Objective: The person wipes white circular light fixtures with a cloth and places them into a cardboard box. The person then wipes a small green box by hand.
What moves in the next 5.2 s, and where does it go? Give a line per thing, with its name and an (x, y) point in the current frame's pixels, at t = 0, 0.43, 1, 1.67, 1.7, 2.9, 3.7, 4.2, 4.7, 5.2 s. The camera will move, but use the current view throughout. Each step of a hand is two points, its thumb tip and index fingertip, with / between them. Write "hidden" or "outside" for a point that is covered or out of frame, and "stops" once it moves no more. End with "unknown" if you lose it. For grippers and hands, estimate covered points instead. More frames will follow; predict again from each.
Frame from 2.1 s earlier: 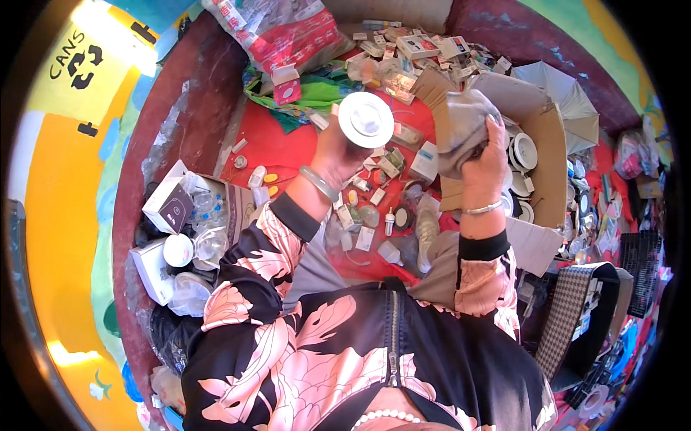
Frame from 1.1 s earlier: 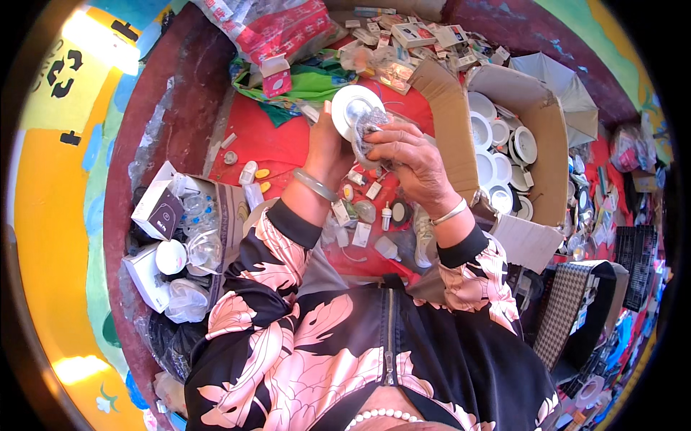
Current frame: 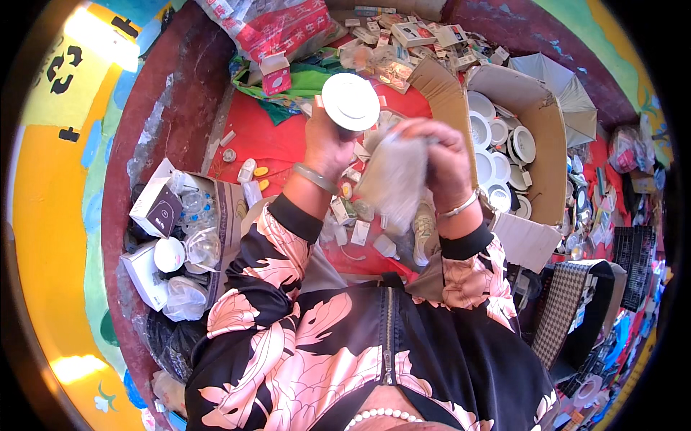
white round light fixture with black finned back: (350, 103) (374, 125) (345, 106) (363, 89) (364, 89) (406, 130) (407, 137) (408, 137) (402, 119) (400, 109)
gray wiping cloth: (393, 176) (390, 104) (397, 151) (474, 128) (480, 127) (424, 138) (427, 151) (428, 154) (417, 138) (413, 137)
left hand: (307, 92)/(345, 86) (357, 103)/(376, 106) (325, 94)/(351, 94) (352, 94)/(346, 80) (357, 97)/(347, 80) (402, 160)/(415, 129) (405, 174)/(424, 150) (406, 175)/(423, 150) (394, 141)/(396, 111) (393, 125)/(385, 99)
right hand: (424, 153)/(404, 135) (393, 123)/(392, 99) (409, 156)/(396, 145) (513, 112)/(494, 98) (522, 114)/(502, 97) (428, 124)/(417, 114) (419, 130)/(411, 123) (425, 131)/(415, 123) (420, 126)/(412, 106) (414, 131)/(411, 109)

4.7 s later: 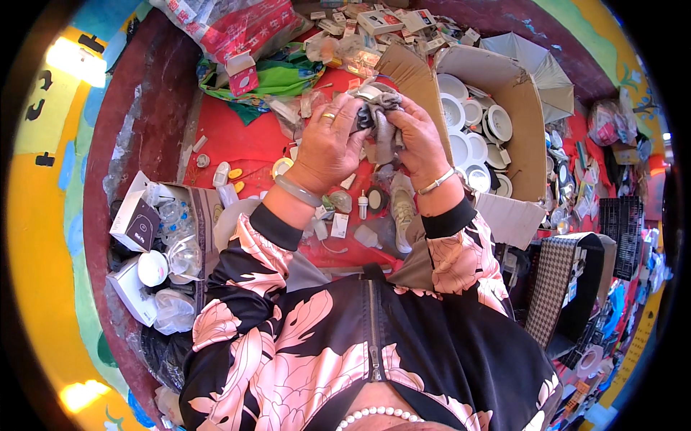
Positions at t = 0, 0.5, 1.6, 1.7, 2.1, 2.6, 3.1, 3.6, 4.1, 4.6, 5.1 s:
white round light fixture with black finned back: (367, 107) (363, 96) (371, 103) (367, 97) (348, 93) (352, 97) (373, 106) (386, 118) (376, 116) (357, 116) (352, 112)
gray wiping cloth: (384, 124) (380, 124) (390, 122) (390, 120) (397, 117) (377, 121) (391, 146) (401, 155) (402, 142) (376, 112) (424, 119)
left hand: (360, 130)/(359, 99) (357, 114)/(346, 88) (369, 127)/(365, 97) (364, 122)/(358, 91) (347, 98)/(331, 83) (352, 100)/(336, 90) (380, 125)/(361, 99) (355, 97)/(348, 78) (351, 92)/(382, 93) (337, 94)/(366, 91) (326, 96)/(350, 90)
right hand: (386, 112)/(377, 92) (381, 117)/(376, 95) (395, 107)/(385, 91) (388, 113)/(380, 90) (422, 107)/(425, 86) (386, 101)/(381, 89) (392, 119)/(384, 104) (412, 102)/(401, 97) (403, 102)/(392, 96) (379, 111)/(372, 91) (465, 89)/(459, 80)

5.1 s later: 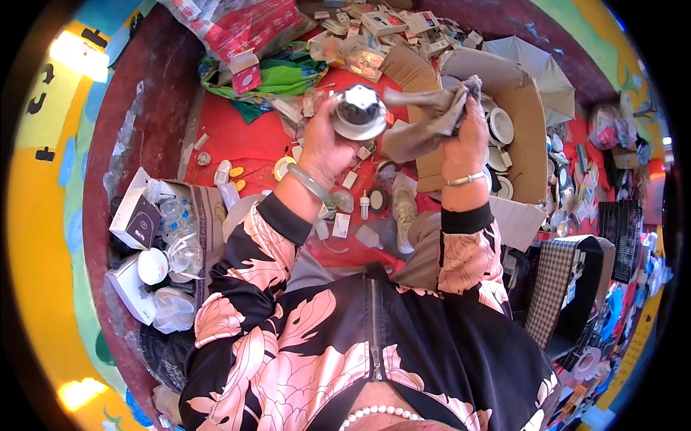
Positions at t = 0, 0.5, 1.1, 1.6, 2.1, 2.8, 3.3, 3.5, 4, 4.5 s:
white round light fixture with black finned back: (358, 112) (349, 101) (353, 102) (361, 121) (361, 125) (333, 100) (338, 97) (336, 100) (362, 102) (335, 87)
gray wiping cloth: (430, 121) (380, 133) (379, 150) (402, 113) (398, 170) (379, 136) (363, 134) (359, 155) (352, 138) (391, 162)
left hand: (334, 96)/(358, 90) (317, 88)/(343, 76) (321, 88)/(347, 77) (340, 99)/(363, 91) (340, 103)/(360, 97) (303, 86)/(322, 77) (311, 86)/(329, 77) (308, 90)/(325, 79) (333, 93)/(351, 79) (303, 81)/(326, 66)
right hand: (471, 93)/(465, 83) (377, 126)/(382, 118) (384, 131)/(383, 113) (409, 115)/(406, 98) (398, 126)/(388, 118) (383, 119)/(375, 105) (370, 127)/(366, 103) (366, 129)/(358, 110) (358, 141)/(346, 125) (405, 121)/(400, 105)

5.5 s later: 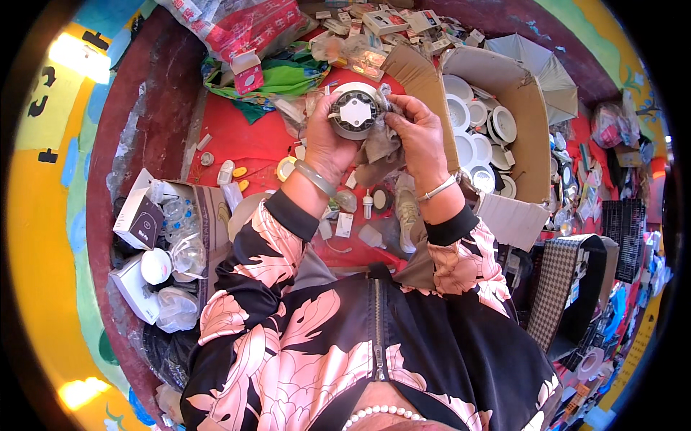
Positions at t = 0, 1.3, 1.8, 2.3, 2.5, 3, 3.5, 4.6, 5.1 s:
white round light fixture with black finned back: (355, 111) (361, 87) (358, 93) (373, 110) (376, 118) (380, 119) (372, 112) (375, 120) (379, 117)
gray wiping cloth: (382, 140) (394, 120) (384, 153) (404, 117) (390, 108) (402, 157) (438, 133) (397, 160) (429, 139)
left hand: (336, 93)/(358, 86) (354, 90)/(360, 71) (362, 104)/(369, 73) (391, 136)/(372, 86) (397, 145)/(379, 91) (396, 147)/(383, 94) (390, 136)/(386, 103) (396, 147)/(376, 96) (396, 141)/(390, 102)
right hand: (386, 115)/(385, 99) (390, 111)/(397, 97) (379, 130)/(382, 117) (409, 111)/(405, 99) (391, 120)/(386, 110) (399, 120)/(391, 108) (460, 104)/(451, 89) (394, 121)/(386, 108) (456, 107)/(441, 95)

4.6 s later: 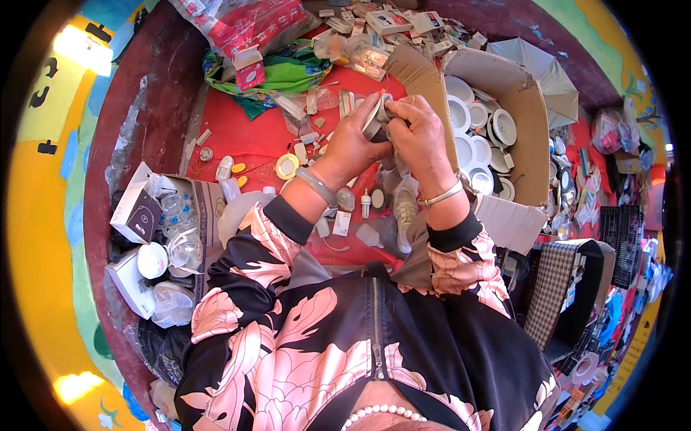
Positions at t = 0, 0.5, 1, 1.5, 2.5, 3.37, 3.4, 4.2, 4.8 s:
white round light fixture with black finned back: (376, 119) (380, 116) (366, 107) (366, 118) (370, 125) (378, 136) (378, 136) (379, 127) (384, 141)
gray wiping cloth: (397, 159) (430, 139) (441, 133) (419, 147) (427, 142) (423, 161) (424, 161) (415, 134) (435, 172)
left hand: (396, 146)/(377, 95) (397, 140)/(392, 101) (338, 102)/(369, 82) (346, 93)/(372, 85) (354, 100)/(380, 96) (379, 120)/(391, 119) (379, 120)/(391, 119) (372, 108)/(386, 106) (385, 146)/(392, 126)
right hand: (396, 120)/(388, 106) (458, 108)/(443, 95) (476, 94)/(461, 85) (429, 101)/(426, 87) (414, 117)/(419, 102) (405, 136)/(410, 105) (405, 135)/(412, 105) (403, 120)/(416, 115) (414, 144)/(414, 124)

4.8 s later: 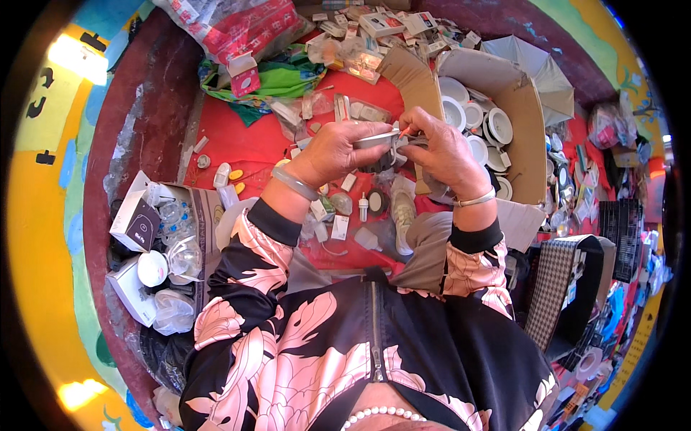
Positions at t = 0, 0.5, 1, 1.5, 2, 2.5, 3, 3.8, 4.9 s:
white round light fixture with black finned back: (378, 145) (382, 157) (366, 131) (369, 132) (352, 120) (343, 115) (360, 129) (330, 100) (344, 90)
gray wiping cloth: (430, 175) (437, 184) (422, 157) (442, 151) (432, 140) (387, 133) (405, 144) (393, 151) (360, 105)
left hand: (379, 151)/(386, 130) (381, 172)/(396, 150) (376, 128)/(380, 114) (370, 126)/(376, 111) (332, 96)/(362, 91) (329, 92)/(356, 88) (358, 114)/(373, 112) (303, 82)/(334, 68) (333, 92)/(336, 72)
right hand: (408, 147)/(407, 127) (409, 154)/(406, 147) (416, 131)/(410, 123) (484, 103)/(475, 97) (456, 111)/(448, 95) (381, 105)/(378, 99) (394, 108)/(400, 111) (388, 118)/(376, 110) (350, 103)/(358, 96)

